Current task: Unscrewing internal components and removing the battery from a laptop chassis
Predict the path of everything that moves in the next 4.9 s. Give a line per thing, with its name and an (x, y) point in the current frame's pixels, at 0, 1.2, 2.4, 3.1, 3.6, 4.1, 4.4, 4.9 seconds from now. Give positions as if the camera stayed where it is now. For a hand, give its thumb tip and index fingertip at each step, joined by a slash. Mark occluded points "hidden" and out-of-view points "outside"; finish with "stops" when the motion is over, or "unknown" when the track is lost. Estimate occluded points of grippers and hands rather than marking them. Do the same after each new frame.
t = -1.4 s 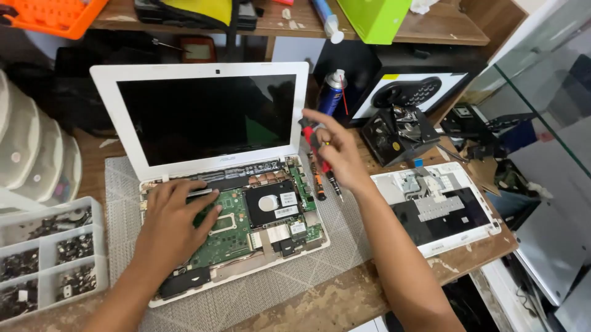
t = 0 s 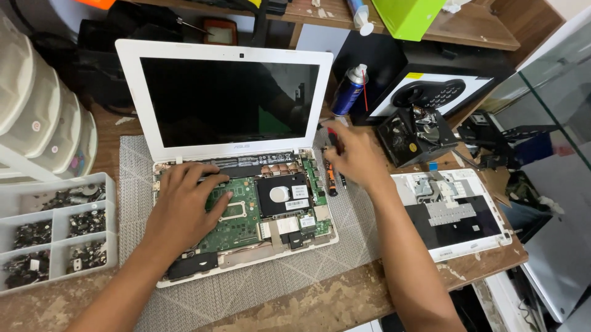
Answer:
orange and black screwdriver: (330, 174) (329, 178) (261, 199) (274, 170) (272, 169) (262, 165) (259, 160) (237, 149)
left hand: (226, 196)/(225, 181) (225, 194)/(225, 185) (246, 209)/(245, 198) (235, 196)/(237, 196) (236, 194)/(228, 168) (230, 196)/(228, 176) (230, 194)/(222, 160) (216, 192)/(213, 152)
right hand: (330, 154)/(322, 132) (321, 163)/(325, 156) (261, 198)/(248, 190) (269, 184)/(271, 165) (264, 178)/(268, 166) (259, 175)/(262, 162) (258, 167)/(261, 157) (234, 156)/(239, 149)

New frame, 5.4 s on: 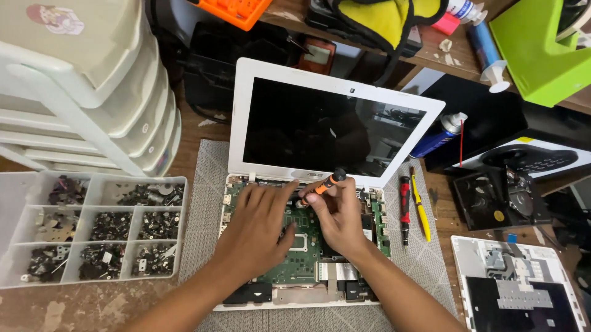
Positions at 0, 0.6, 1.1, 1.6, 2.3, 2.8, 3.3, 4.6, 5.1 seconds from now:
orange and black screwdriver: (324, 185) (315, 192) (329, 203) (319, 196) (319, 195) (315, 188) (324, 189) hidden hidden
left hand: (296, 224)/(296, 182) (302, 208)/(314, 178) (326, 198)/(337, 200) (316, 203)/(315, 198) (315, 205)/(316, 199) (317, 195)/(318, 188) (328, 201)/(321, 195) (360, 189)/(330, 197) (350, 183)/(321, 200)
right hand: (313, 196)/(321, 189) (300, 200)/(303, 196) (309, 205)/(307, 201) (302, 199)/(309, 206) (297, 199)/(301, 203) (302, 200)/(306, 207) (312, 195)/(304, 184) (288, 195)/(283, 199) (308, 203)/(306, 200)

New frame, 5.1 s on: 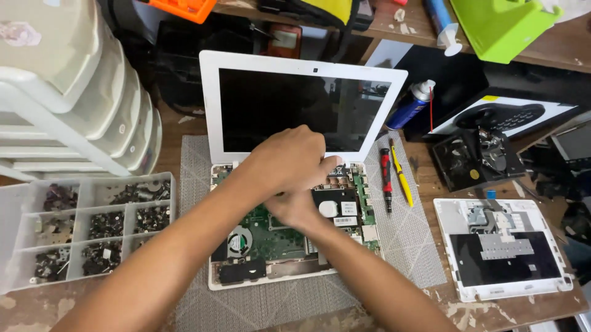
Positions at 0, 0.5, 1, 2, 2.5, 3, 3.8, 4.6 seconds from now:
left hand: (331, 163)/(306, 182) (339, 157)/(312, 176) (337, 150)/(313, 172) (336, 134)/(330, 165) (306, 178)/(320, 171) (309, 182)/(311, 159) (303, 186)/(302, 162) (298, 169)/(308, 154)
right hand: (300, 189)/(298, 186) (277, 177)/(270, 166) (283, 183)/(274, 165) (309, 186)/(300, 184) (292, 180)/(286, 185) (285, 184)/(285, 176) (290, 183)/(284, 183) (291, 182)/(288, 179)

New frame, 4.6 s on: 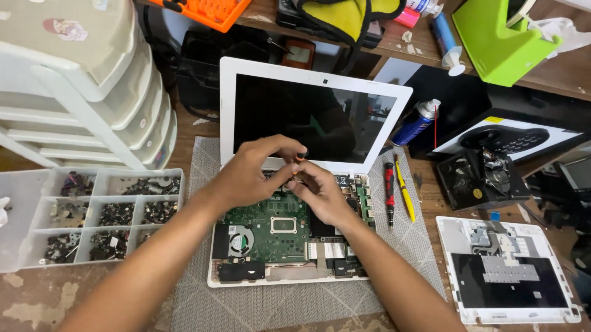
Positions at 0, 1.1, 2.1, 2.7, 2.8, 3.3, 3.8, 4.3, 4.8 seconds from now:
left hand: (298, 167)/(308, 152) (293, 173)/(300, 153) (295, 177)/(300, 157) (289, 176)/(298, 157) (294, 176)/(304, 158) (293, 174)/(300, 157) (288, 169)/(296, 155) (296, 175)/(297, 160) (297, 177)/(299, 162)

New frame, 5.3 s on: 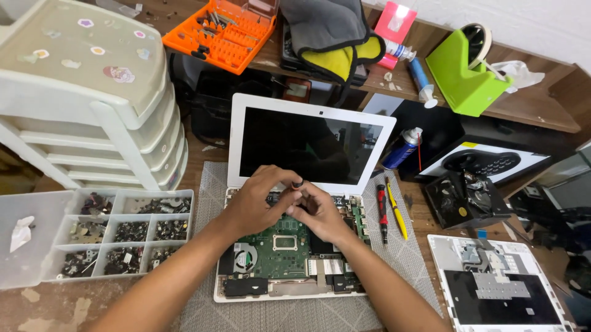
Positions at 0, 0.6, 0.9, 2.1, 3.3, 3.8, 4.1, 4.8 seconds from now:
right hand: (287, 208)/(287, 198) (290, 203)/(287, 200) (292, 202)/(292, 203) (294, 198)/(292, 194) outside (438, 234)/(445, 222) (332, 191)/(342, 188) (286, 204)/(291, 202)

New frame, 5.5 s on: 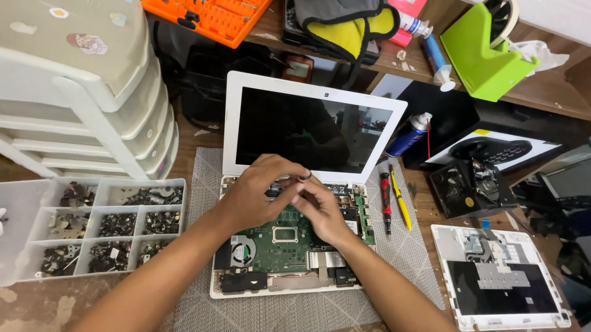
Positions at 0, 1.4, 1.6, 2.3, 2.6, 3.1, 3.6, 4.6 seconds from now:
right hand: (290, 195)/(286, 199) (289, 194)/(283, 188) (291, 195)/(288, 188) (287, 193)/(280, 182) (290, 191)/(285, 189) (289, 193)/(286, 188) (291, 195)/(288, 191) (295, 190)/(289, 194)

